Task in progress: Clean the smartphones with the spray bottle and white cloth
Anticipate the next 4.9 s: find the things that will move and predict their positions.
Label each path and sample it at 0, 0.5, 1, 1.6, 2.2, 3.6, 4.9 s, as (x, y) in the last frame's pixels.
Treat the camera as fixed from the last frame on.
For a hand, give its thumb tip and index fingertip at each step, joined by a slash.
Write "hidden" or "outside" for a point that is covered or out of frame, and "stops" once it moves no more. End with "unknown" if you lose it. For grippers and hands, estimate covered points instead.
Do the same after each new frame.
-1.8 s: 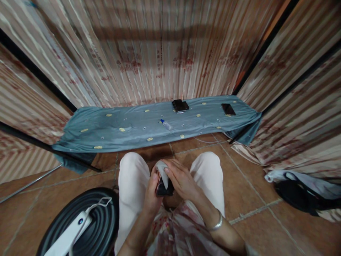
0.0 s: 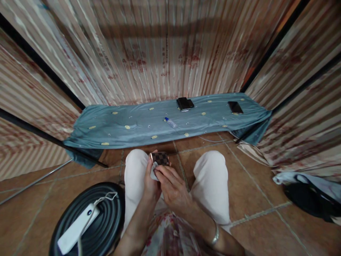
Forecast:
checkered flip smartphone: (160, 162) (158, 165) (156, 162) (156, 165) (157, 163) (168, 180) (162, 170)
small white cloth: (154, 172) (165, 170) (155, 177) (164, 168) (156, 175) (169, 169) (170, 177)
left hand: (152, 157)/(157, 152) (149, 158)/(155, 153) (148, 157)/(153, 153) (144, 158)/(152, 152) (150, 159)/(154, 155) (167, 169)/(166, 159) (157, 165)/(165, 163)
right hand: (163, 181)/(150, 170) (171, 175)/(161, 165) (163, 182)/(151, 173) (171, 174)/(161, 165) (163, 179)/(151, 173) (172, 168)/(161, 162) (177, 184)/(171, 168)

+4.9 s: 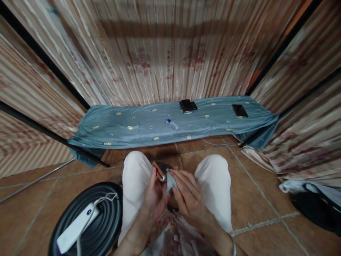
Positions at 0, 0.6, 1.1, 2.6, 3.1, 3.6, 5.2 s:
checkered flip smartphone: (163, 173) (163, 177) (165, 181) (165, 184) (165, 184) (166, 185) (163, 176)
small white cloth: (170, 181) (168, 176) (171, 169) (163, 171) (173, 167) (170, 168) (174, 162)
left hand: (157, 168)/(166, 166) (160, 172)/(166, 167) stops
right hand: (177, 188)/(171, 172) (170, 190)/(166, 167) (172, 177)/(171, 157) (173, 180)/(161, 169) (177, 173)/(168, 164) (176, 175)/(167, 161) (174, 166)/(166, 160)

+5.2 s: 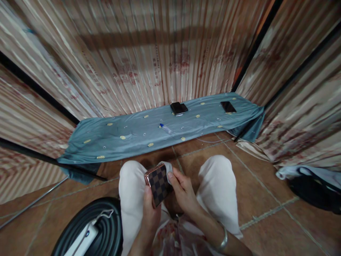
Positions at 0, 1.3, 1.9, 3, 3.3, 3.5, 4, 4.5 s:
checkered flip smartphone: (159, 184) (160, 179) (161, 175) (165, 187) (165, 187) (165, 187) (153, 179) (153, 178)
small white cloth: (168, 169) (176, 173) (157, 189) (163, 171) (166, 172) (168, 173) (173, 188) (165, 204)
left hand: (150, 185)/(157, 177) (147, 173)/(159, 168) (152, 174)/(162, 175) (159, 178)/(164, 172) (163, 180)/(163, 173) (166, 184)/(160, 177) (141, 167)/(151, 161) (139, 163)/(151, 156)
right hand: (168, 173)/(159, 168) (180, 181)/(172, 170) (166, 199)/(154, 185) (169, 179)/(160, 166) (170, 178)/(162, 166) (172, 177)/(163, 168) (180, 196)/(170, 184) (174, 211)/(162, 199)

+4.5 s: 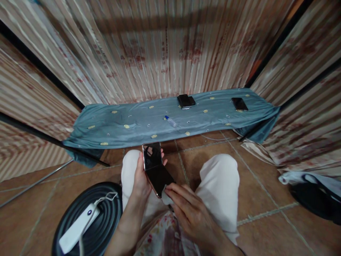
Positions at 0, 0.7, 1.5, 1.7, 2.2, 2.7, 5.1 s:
checkered flip smartphone: (155, 169) (159, 174) (164, 180) (165, 180) (171, 185) (160, 174) (162, 178)
small white cloth: (166, 196) (172, 154) (161, 172) (168, 166) (168, 155) (154, 173) (154, 175)
right hand: (175, 203)/(163, 191) (178, 162)/(171, 153) (167, 177)/(157, 178) (174, 169)/(165, 166) (174, 161)/(164, 154) (162, 181)/(149, 176) (163, 187)/(150, 176)

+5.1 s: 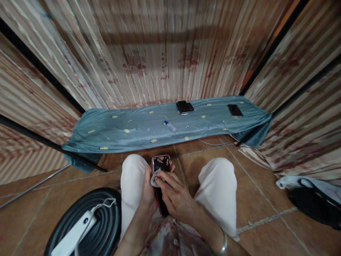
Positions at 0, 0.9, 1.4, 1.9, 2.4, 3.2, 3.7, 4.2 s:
checkered flip smartphone: (163, 182) (153, 175) (161, 183) (173, 195) (171, 196) (164, 176) (159, 171) (158, 169)
small white cloth: (156, 178) (159, 197) (168, 182) (177, 164) (166, 163) (159, 176) (158, 189) (168, 185)
left hand: (151, 165)/(167, 162) (140, 160)/(152, 153) (150, 165)/(164, 158) (163, 174)/(173, 170) (164, 172)/(172, 166) (155, 162)/(168, 158) (147, 157)/(160, 151) (146, 157)/(158, 150)
right hand: (164, 190)/(152, 179) (166, 205)/(155, 202) (174, 188)/(164, 182) (183, 171)/(174, 163) (170, 172)/(163, 162) (164, 186)/(154, 178) (163, 201)/(155, 192) (174, 194)/(165, 186)

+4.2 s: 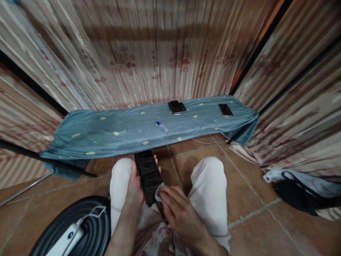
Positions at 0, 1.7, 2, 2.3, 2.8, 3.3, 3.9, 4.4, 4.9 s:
checkered flip smartphone: (149, 175) (158, 208) (157, 201) (156, 188) (149, 175) (143, 176) (150, 182) (157, 188) (161, 196)
small white cloth: (159, 192) (156, 171) (152, 172) (147, 184) (141, 199) (152, 195) (158, 180) (164, 169) (169, 168)
left hand: (136, 162)/(149, 154) (155, 191)/(156, 180) (150, 174)/(162, 169) (144, 173)/(161, 168) (139, 162)/(153, 156) (130, 163)/(143, 154) (141, 164)/(154, 158) (146, 171)/(159, 167) (153, 181)/(161, 173)
right hand: (166, 202)/(156, 194) (164, 176)/(153, 167) (158, 184)/(146, 173) (154, 194)/(141, 184) (147, 215)/(133, 205) (161, 204)/(148, 196) (167, 187)/(156, 178) (169, 176)/(162, 167) (173, 171)/(166, 164)

